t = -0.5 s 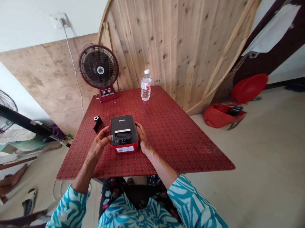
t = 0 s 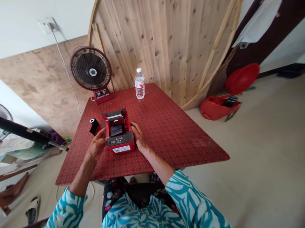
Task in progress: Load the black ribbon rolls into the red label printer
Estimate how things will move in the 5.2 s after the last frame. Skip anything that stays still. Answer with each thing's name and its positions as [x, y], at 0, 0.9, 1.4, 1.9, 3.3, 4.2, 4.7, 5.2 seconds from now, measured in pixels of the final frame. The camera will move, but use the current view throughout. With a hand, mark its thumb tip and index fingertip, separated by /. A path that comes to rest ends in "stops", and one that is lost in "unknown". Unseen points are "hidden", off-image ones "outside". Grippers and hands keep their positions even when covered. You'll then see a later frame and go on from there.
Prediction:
black ribbon roll with white core: [117, 130] [119, 131] [119, 131] [90, 118] [103, 125] stops
black ribbon roll with white core: [94, 124] [94, 124] [94, 124] [94, 124] [78, 125] [119, 130] stops
left hand: [108, 138]/[108, 129] [118, 126]/[122, 126] [119, 132]/[123, 131] [91, 121]/[91, 111] [82, 120]/[83, 118] [121, 132]/[124, 132] [118, 137]/[120, 135] [119, 145]/[123, 146]

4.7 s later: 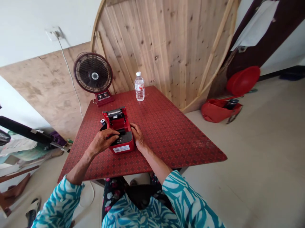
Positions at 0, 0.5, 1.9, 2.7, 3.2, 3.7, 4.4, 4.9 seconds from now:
left hand: [118, 136]/[120, 135] [119, 144]/[122, 145] [119, 148]/[122, 146] [108, 139]/[112, 135] [110, 138]/[110, 133] [111, 139]/[112, 136] [111, 140]/[111, 136] [110, 141]/[110, 137]
right hand: [132, 128]/[128, 124] [132, 128]/[128, 124] [130, 109]/[124, 112] [130, 127]/[129, 122] [134, 130]/[132, 126] [135, 130]/[133, 127] [135, 130]/[132, 126] [134, 130]/[130, 126]

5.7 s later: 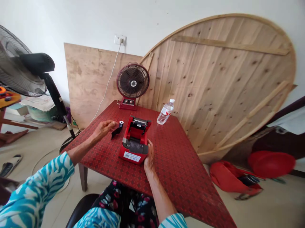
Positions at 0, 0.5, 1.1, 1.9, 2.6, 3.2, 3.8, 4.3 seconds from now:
black ribbon roll with white core: [121, 126] [121, 126] [121, 126] [121, 126] [122, 123] [139, 133] [135, 135] [139, 140]
black ribbon roll with white core: [135, 140] [135, 140] [134, 138] [111, 125] [118, 124] stops
left hand: [116, 123]/[117, 126] [122, 121]/[122, 121] [132, 139]/[136, 139] [113, 126]/[112, 122] [120, 122]/[122, 120] [138, 135]/[140, 129] [136, 138]/[136, 139] [133, 143]/[135, 142]

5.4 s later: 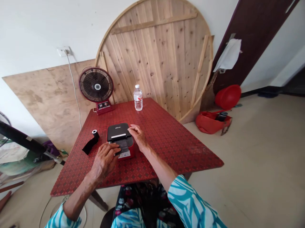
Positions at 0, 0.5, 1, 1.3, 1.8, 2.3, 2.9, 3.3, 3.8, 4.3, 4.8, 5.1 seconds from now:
black ribbon roll with white core: hidden hidden hidden hidden [119, 135] [119, 135] [119, 134] [119, 134] [122, 130] [101, 122] [105, 130] [105, 130]
left hand: [118, 155]/[122, 152] [112, 150]/[112, 140] [107, 142]/[107, 136] [109, 142]/[110, 134] [110, 142]/[110, 134] unknown
right hand: [130, 129]/[128, 130] [130, 131]/[128, 126] [133, 133]/[129, 129] stops

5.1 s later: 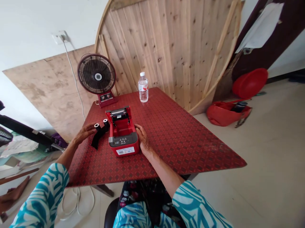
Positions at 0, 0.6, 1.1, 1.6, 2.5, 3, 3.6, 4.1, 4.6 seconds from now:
black ribbon roll with white core: [98, 129] [101, 126] [124, 128] [123, 132] [125, 136] [124, 135] [116, 135] hidden hidden
left hand: [96, 131]/[97, 125] [99, 126]/[99, 122] [120, 131]/[122, 126] [121, 131]/[124, 130] [120, 139]/[122, 138] [121, 150]/[123, 148] [122, 151]/[125, 148] [114, 145]/[114, 134] [108, 138]/[109, 131]
right hand: [136, 129]/[133, 125] [136, 129]/[132, 125] [136, 128]/[131, 125] [136, 128]/[132, 125] [136, 129]/[132, 125] [136, 129]/[133, 125] [132, 113]/[128, 118] [132, 124]/[130, 119] [136, 129]/[133, 125]

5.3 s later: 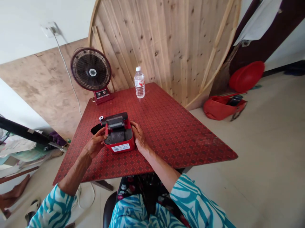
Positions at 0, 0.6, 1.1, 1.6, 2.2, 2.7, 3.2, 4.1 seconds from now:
black ribbon roll with white core: [117, 133] [117, 133] [121, 127] [122, 126] [73, 110] [94, 119] hidden hidden
left hand: [107, 138]/[108, 128] [108, 134]/[107, 128] [118, 126]/[121, 123] [116, 127]/[118, 123] [76, 112]/[70, 109] [95, 120]/[94, 118] [100, 123]/[103, 117] unknown

